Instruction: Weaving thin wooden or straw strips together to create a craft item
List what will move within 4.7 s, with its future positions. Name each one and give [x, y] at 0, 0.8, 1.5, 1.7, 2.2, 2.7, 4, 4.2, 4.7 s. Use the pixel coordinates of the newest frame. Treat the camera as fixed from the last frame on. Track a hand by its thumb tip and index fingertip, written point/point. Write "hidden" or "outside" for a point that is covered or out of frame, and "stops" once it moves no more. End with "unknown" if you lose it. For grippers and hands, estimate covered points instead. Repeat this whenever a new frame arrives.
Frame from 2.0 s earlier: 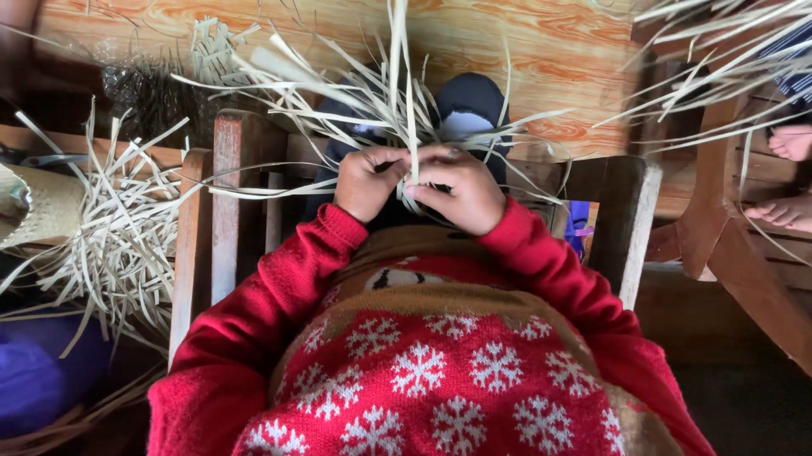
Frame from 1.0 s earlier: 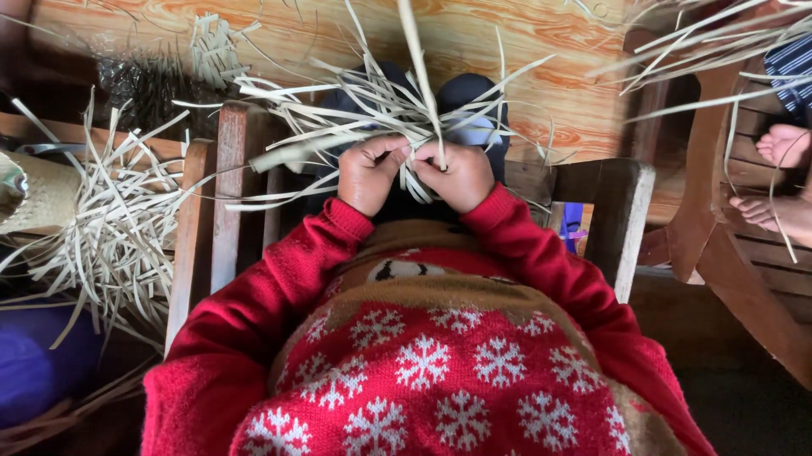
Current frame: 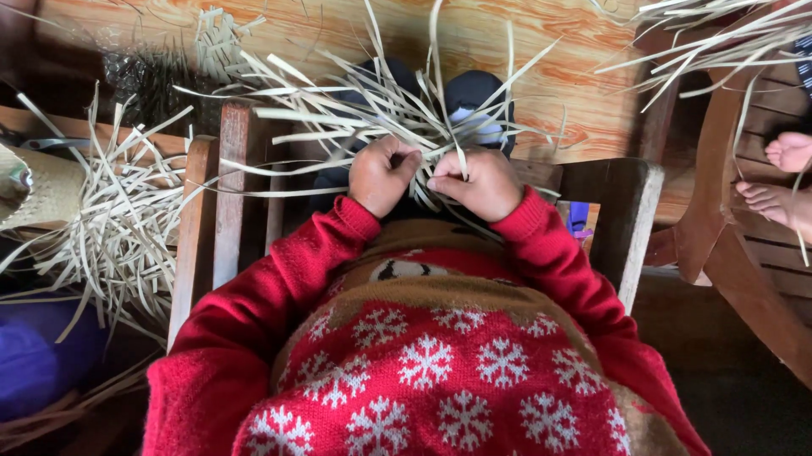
partly woven bundle of straw strips: [424, 160] [424, 151] [426, 146] [427, 144] [427, 146] [427, 148] [426, 144] stops
left hand: [420, 156]/[412, 155] [428, 162]/[419, 163] [425, 158]/[424, 158] [427, 159]/[428, 160] [430, 159]/[430, 152] [433, 160]/[432, 154] [428, 155]/[424, 152] [427, 158]/[421, 156] [429, 150]/[429, 149]
right hand: [429, 181]/[434, 179] [428, 154]/[437, 148] [432, 125]/[436, 126] [430, 130]/[437, 124] [426, 134]/[432, 131] [429, 151]/[437, 146] [429, 131]/[445, 130] [428, 134]/[434, 130] [420, 137]/[430, 131]

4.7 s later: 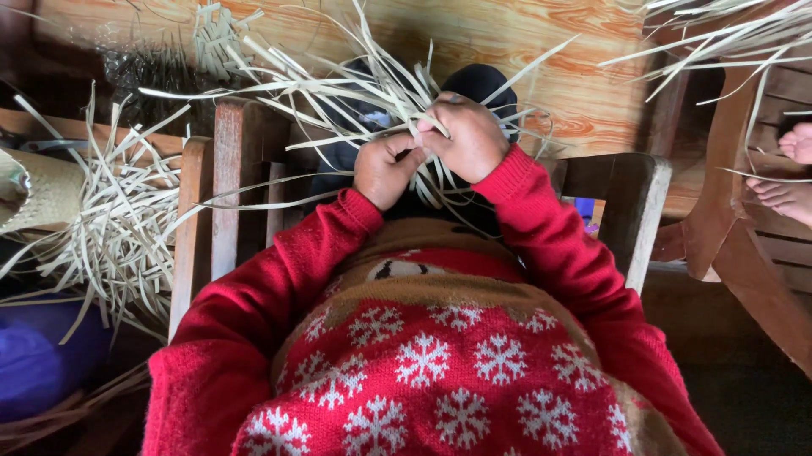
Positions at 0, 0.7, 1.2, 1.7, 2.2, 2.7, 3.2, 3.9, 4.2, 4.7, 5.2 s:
partly woven bundle of straw strips: [425, 139] [428, 149] [429, 144] [433, 141] [431, 152] [428, 145] [431, 142] [434, 154] [433, 153] [433, 140] [440, 143]
left hand: [428, 148]/[428, 147] [428, 151]/[429, 152] [429, 154]/[418, 166] [432, 153]/[432, 150] [428, 154]/[432, 147] [436, 158]/[427, 142] [439, 152]/[436, 147] stops
right hand: [419, 135]/[429, 129] [443, 165]/[441, 166] [431, 150]/[436, 126] [436, 124]/[452, 120] [432, 167]/[457, 175] [431, 149]/[435, 146] [437, 143]/[436, 128] [445, 179]/[450, 166] [437, 184]/[446, 169] [442, 122]/[454, 130] [445, 164]/[467, 164]

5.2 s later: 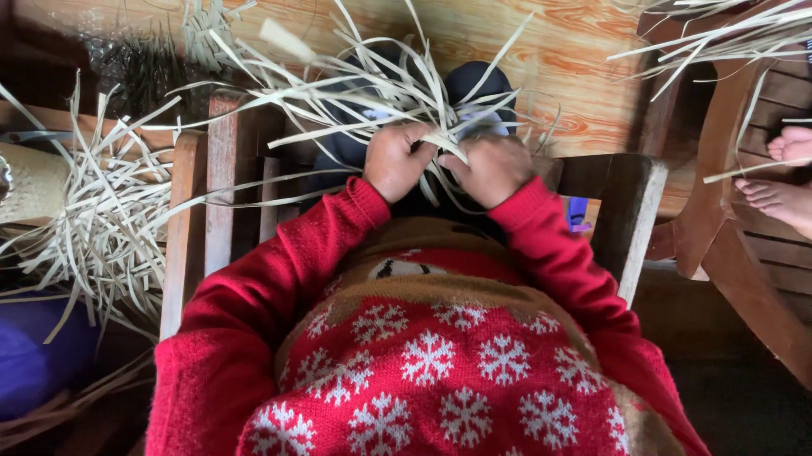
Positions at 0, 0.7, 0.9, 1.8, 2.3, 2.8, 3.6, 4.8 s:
partly woven bundle of straw strips: [440, 139] [449, 122] [451, 121] [442, 128] [436, 125] [444, 120] [436, 126] [438, 124]
right hand: [445, 161]/[467, 161] [461, 127]/[472, 109] [472, 126]/[473, 111] [452, 125]/[465, 122] [426, 129]/[428, 120] [451, 120]/[457, 110] [444, 126]/[454, 121] [442, 129]/[450, 119]

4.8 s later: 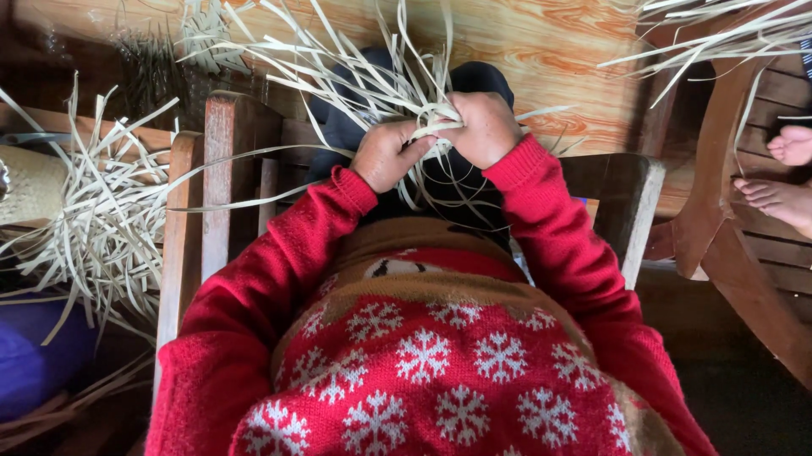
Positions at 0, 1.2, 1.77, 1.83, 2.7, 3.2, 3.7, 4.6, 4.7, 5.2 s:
partly woven bundle of straw strips: [434, 127] [428, 150] [433, 143] [433, 142] [435, 132] [434, 128] [435, 135] [434, 129] [435, 130] [438, 144]
left hand: [432, 140]/[426, 143] [430, 151]/[434, 147] [424, 144]/[428, 143] [423, 143]/[427, 143] [434, 154]/[423, 154] [438, 146]/[436, 144] [436, 142]/[427, 151] [439, 156]/[426, 157] stops
right hand: [438, 132]/[446, 121] [435, 167]/[454, 170] [441, 156]/[456, 147] [444, 158]/[455, 145] [430, 151]/[435, 116] [446, 127]/[439, 121] [444, 140]/[458, 141] [434, 135]/[445, 130] [438, 141]/[452, 133] [437, 169]/[449, 157]

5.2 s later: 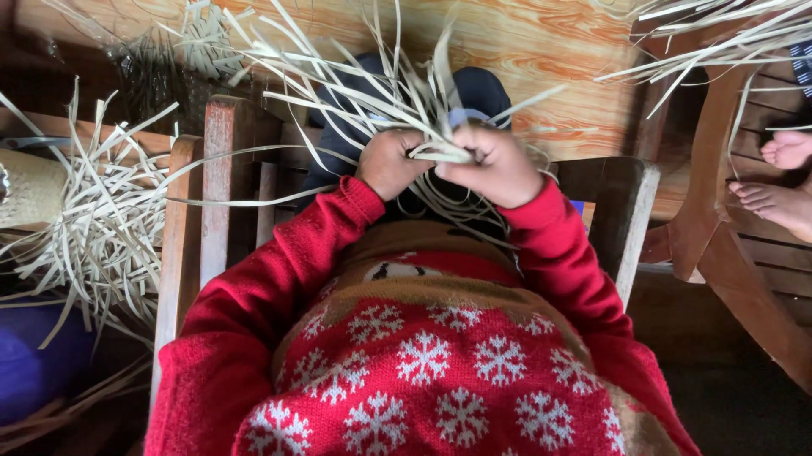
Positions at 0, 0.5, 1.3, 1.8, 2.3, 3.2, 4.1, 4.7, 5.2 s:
partly woven bundle of straw strips: [436, 147] [443, 139] [436, 143] [422, 137] [420, 136] [432, 150] [439, 162] stops
right hand: [435, 171]/[447, 159] [442, 144]/[447, 150] [450, 156]/[463, 152] [426, 142]/[440, 130] [425, 133]/[430, 120] [447, 158]/[454, 148] [436, 187]/[455, 183] [447, 151]/[449, 158] [449, 167]/[471, 161]

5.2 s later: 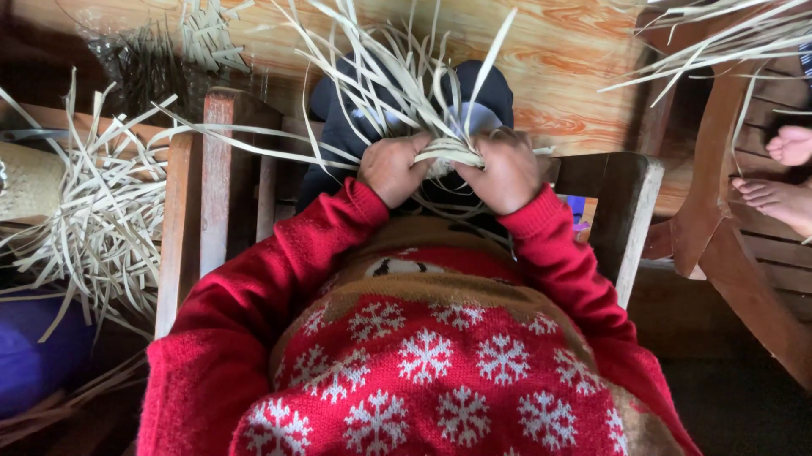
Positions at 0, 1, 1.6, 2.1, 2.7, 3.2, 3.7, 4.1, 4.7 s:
partly woven bundle of straw strips: [443, 155] [437, 133] [427, 150] [432, 152] [431, 154] [423, 141] [426, 148] stops
left hand: [433, 158]/[429, 154] [435, 123]/[437, 118] [311, 49]/[298, 20] [441, 131]/[438, 127] [442, 124]/[438, 118] [439, 160]/[435, 130] [441, 154]/[436, 132] [442, 138]/[439, 128] [434, 126]/[428, 126]
right hand: [452, 160]/[473, 154] [447, 185]/[452, 190] [450, 181]/[460, 161] [427, 183]/[441, 186] [461, 147]/[462, 140] [436, 118]/[431, 127] [449, 165]/[454, 165] [444, 186]/[446, 181] [452, 203]/[464, 204]

